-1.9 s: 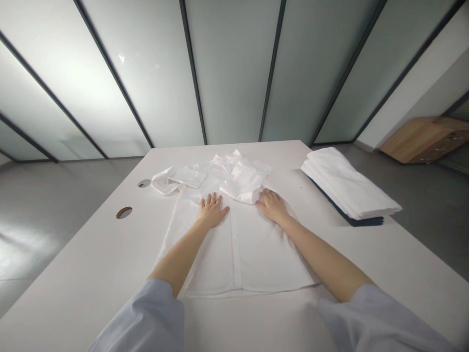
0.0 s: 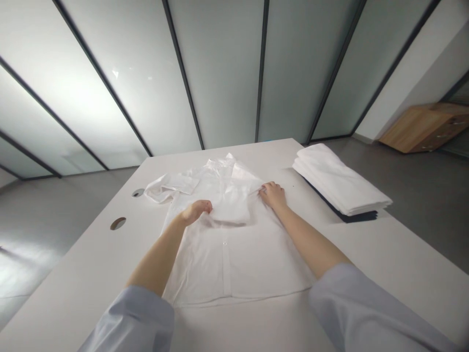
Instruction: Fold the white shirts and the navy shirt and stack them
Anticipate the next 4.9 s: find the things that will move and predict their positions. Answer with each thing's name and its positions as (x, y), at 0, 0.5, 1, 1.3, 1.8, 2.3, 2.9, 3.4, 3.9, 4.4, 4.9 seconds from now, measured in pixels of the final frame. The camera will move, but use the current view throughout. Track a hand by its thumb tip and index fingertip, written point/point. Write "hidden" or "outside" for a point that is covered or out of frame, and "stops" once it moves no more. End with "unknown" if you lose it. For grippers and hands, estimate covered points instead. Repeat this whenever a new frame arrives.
white button-up shirt: (229, 223) (230, 220) (225, 220) (228, 220) (227, 227) (228, 229) (226, 229) (224, 229) (226, 233) (226, 234) (231, 233)
left hand: (210, 208)/(210, 211) (226, 203)/(230, 197) (183, 225)/(186, 228) (201, 228)/(208, 220) (193, 201)/(199, 207) (205, 208)/(204, 200) (205, 208)/(204, 200) (206, 216)/(204, 206) unknown
right hand: (261, 191)/(262, 188) (261, 191)/(263, 188) (262, 190)/(263, 187) (261, 182)/(263, 179) (250, 173)/(253, 175) (256, 170)/(256, 170) (258, 166)/(260, 166) (252, 169)/(251, 168) (244, 175)/(246, 169) (250, 184)/(254, 177) (259, 211)/(263, 200)

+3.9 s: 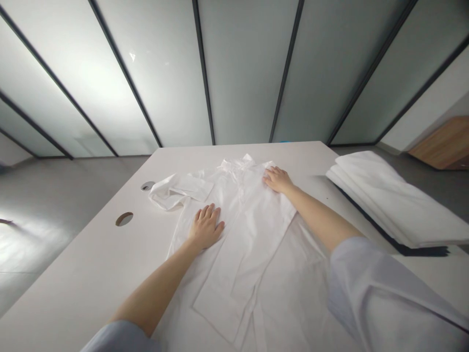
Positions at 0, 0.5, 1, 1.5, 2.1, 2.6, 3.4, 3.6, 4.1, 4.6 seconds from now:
white button-up shirt: (239, 240) (242, 244) (249, 244) (248, 242) (248, 241) (243, 241) (241, 242) (241, 243) (247, 245) (247, 241)
right hand: (264, 177)/(266, 171) (271, 189)/(275, 181) (284, 223)/(288, 209) (283, 221)/(287, 208) (286, 212)/(291, 199) (269, 183)/(271, 178) (265, 178)/(270, 171) (268, 176)/(274, 171) (271, 214)/(273, 200) (271, 216)/(273, 203)

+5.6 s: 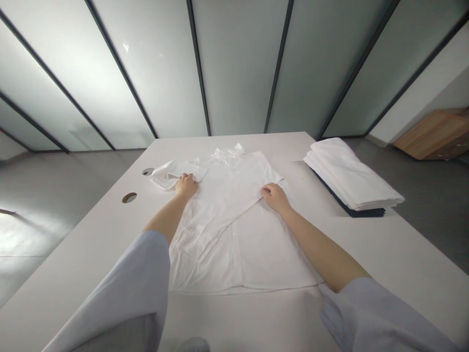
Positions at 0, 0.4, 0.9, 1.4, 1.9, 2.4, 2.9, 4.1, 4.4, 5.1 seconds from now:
white button-up shirt: (234, 215) (233, 214) (235, 220) (235, 216) (236, 216) (236, 216) (237, 215) (238, 228) (239, 228) (240, 235)
left hand: (195, 182)/(195, 178) (198, 165)/(201, 169) (243, 200)/(249, 189) (195, 190)/(196, 175) (184, 184)/(189, 177) (203, 186)/(205, 174) (214, 186)/(206, 179) (216, 190)/(213, 180) (218, 192)/(215, 181) (218, 195)/(211, 186)
right hand: (263, 191)/(260, 193) (263, 190)/(261, 193) (251, 179)/(252, 180) (280, 184)/(273, 182) (288, 199)/(281, 196) (291, 220)/(285, 208) (300, 212)/(300, 202) (260, 204)/(263, 198) (252, 188)/(253, 181) (255, 195)/(259, 186)

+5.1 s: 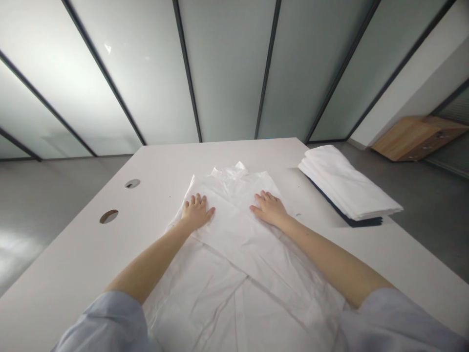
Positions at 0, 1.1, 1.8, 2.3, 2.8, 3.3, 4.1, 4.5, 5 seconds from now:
white button-up shirt: (238, 252) (239, 251) (237, 252) (237, 252) (237, 252) (238, 260) (235, 217) (232, 200) (234, 194)
left hand: (212, 209)/(205, 198) (216, 169)/(216, 178) (215, 184)/(215, 176) (229, 183)/(213, 178) (224, 184)/(215, 175) (221, 225)/(212, 211) (226, 192)/(224, 187) (233, 222)/(226, 208) (232, 215)/(229, 203)
right hand: (252, 206)/(256, 196) (251, 172)/(248, 176) (248, 180)/(248, 176) (240, 182)/(249, 175) (245, 180)/(250, 173) (243, 221)/(250, 206) (241, 207)/(244, 196) (242, 196)/(242, 190) (254, 222)/(252, 216)

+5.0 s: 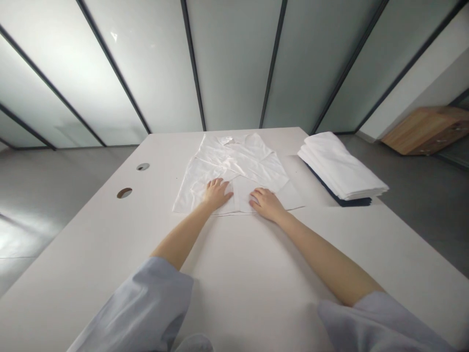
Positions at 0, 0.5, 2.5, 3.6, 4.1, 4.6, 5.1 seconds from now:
white button-up shirt: (234, 176) (234, 176) (239, 193) (236, 184) (237, 185) (235, 204) (236, 201)
left hand: (232, 194)/(230, 184) (241, 216)/(241, 207) unknown
right hand: (251, 201)/(250, 196) (252, 202)/(248, 198) (333, 187)/(332, 186) (268, 161)/(271, 152) (239, 172)/(244, 164) (248, 188)/(248, 179) (283, 181)/(282, 181)

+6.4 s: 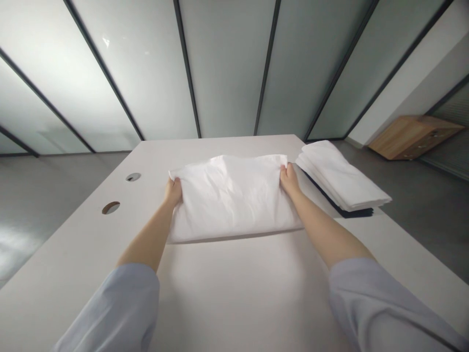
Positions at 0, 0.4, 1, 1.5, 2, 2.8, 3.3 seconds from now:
left hand: (176, 178)/(178, 174) (180, 180)/(180, 180) (209, 192)/(203, 184) (230, 194)/(220, 187) (230, 201)/(224, 196) (202, 204)/(192, 194) (200, 227)/(201, 213)
right hand: (285, 167)/(281, 167) (278, 171)/(277, 172) (257, 185)/(255, 180) (240, 191)/(243, 192) (238, 197)/(236, 198) (271, 199)/(274, 191) (270, 192)/(274, 183)

